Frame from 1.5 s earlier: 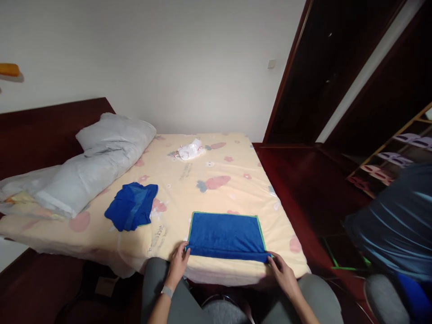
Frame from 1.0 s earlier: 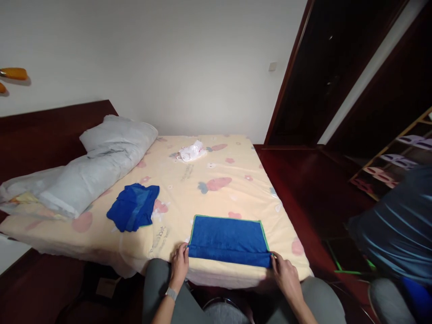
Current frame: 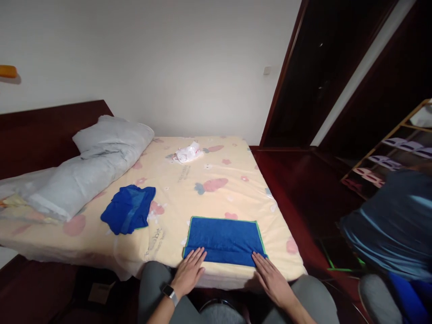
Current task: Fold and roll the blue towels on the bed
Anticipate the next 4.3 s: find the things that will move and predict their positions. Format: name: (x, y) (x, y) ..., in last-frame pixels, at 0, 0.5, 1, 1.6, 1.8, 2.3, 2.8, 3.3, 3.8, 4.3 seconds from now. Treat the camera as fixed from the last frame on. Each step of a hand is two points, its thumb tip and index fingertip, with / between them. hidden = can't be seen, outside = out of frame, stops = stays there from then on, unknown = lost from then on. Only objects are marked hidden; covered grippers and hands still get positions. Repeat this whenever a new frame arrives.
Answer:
left hand: (204, 268)/(209, 252) (191, 253)/(196, 246) (189, 238)/(187, 233) (207, 259)/(213, 247) (213, 265)/(218, 250) (192, 259)/(201, 243) (191, 243)/(193, 234) (193, 232)/(191, 230) (210, 244)/(215, 234) (196, 241)/(203, 231)
right hand: (256, 273)/(251, 256) (263, 262)/(257, 252) (262, 245)/(261, 242) (247, 261)/(242, 247) (244, 265)/(240, 249) (264, 265)/(254, 247) (263, 250)/(259, 245) (258, 240)/(260, 235) (240, 247)/(236, 234) (259, 249)/(253, 235)

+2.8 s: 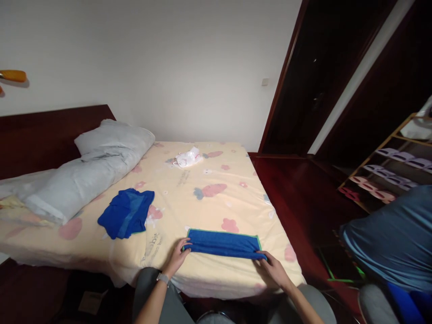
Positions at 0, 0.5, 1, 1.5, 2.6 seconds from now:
blue towel with green trim: (224, 244) (223, 242) (224, 240) (223, 240) (225, 229)
left hand: (189, 248)/(190, 239) (191, 237)/(189, 235) (208, 250)/(213, 239) (194, 247)/(201, 236) (197, 222)/(192, 225)
right hand: (261, 257)/(257, 252) (256, 246)/(258, 242) (238, 254)/(234, 241) (257, 256)/(251, 241) (255, 227)/(260, 230)

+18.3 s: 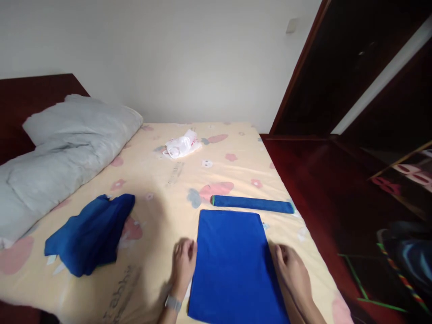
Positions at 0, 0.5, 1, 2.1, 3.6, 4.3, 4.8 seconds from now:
plain royal blue towel: (234, 265) (234, 270) (230, 286) (231, 284) (230, 282) (232, 289) (231, 280)
left hand: (195, 246)/(196, 245) (193, 305)/(193, 311) (179, 323)/outside outside/(200, 316) outside outside (184, 313)/(186, 305)
right hand: (273, 238)/(271, 237) (282, 321)/outside unknown

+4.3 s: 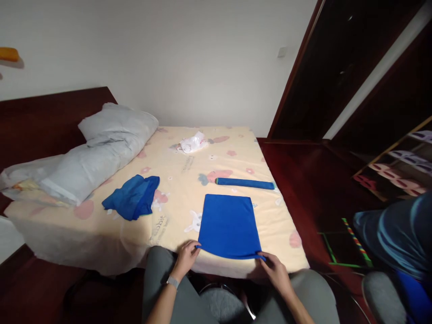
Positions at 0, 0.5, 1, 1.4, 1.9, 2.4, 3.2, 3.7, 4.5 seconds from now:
left hand: (198, 247)/(201, 246) (199, 238)/(199, 237) (198, 241)/(200, 239) (220, 256)/(225, 244) (210, 254)/(211, 237) (202, 249)/(212, 237) (197, 249)/(210, 239) (201, 251)/(209, 246) (199, 245)/(202, 236)
right hand: (260, 258)/(258, 254) (260, 245)/(257, 246) (257, 249)/(258, 247) (239, 259)/(236, 244) (249, 258)/(246, 242) (251, 257)/(247, 242) (260, 258)/(246, 246) (260, 262)/(251, 251) (260, 253)/(258, 247)

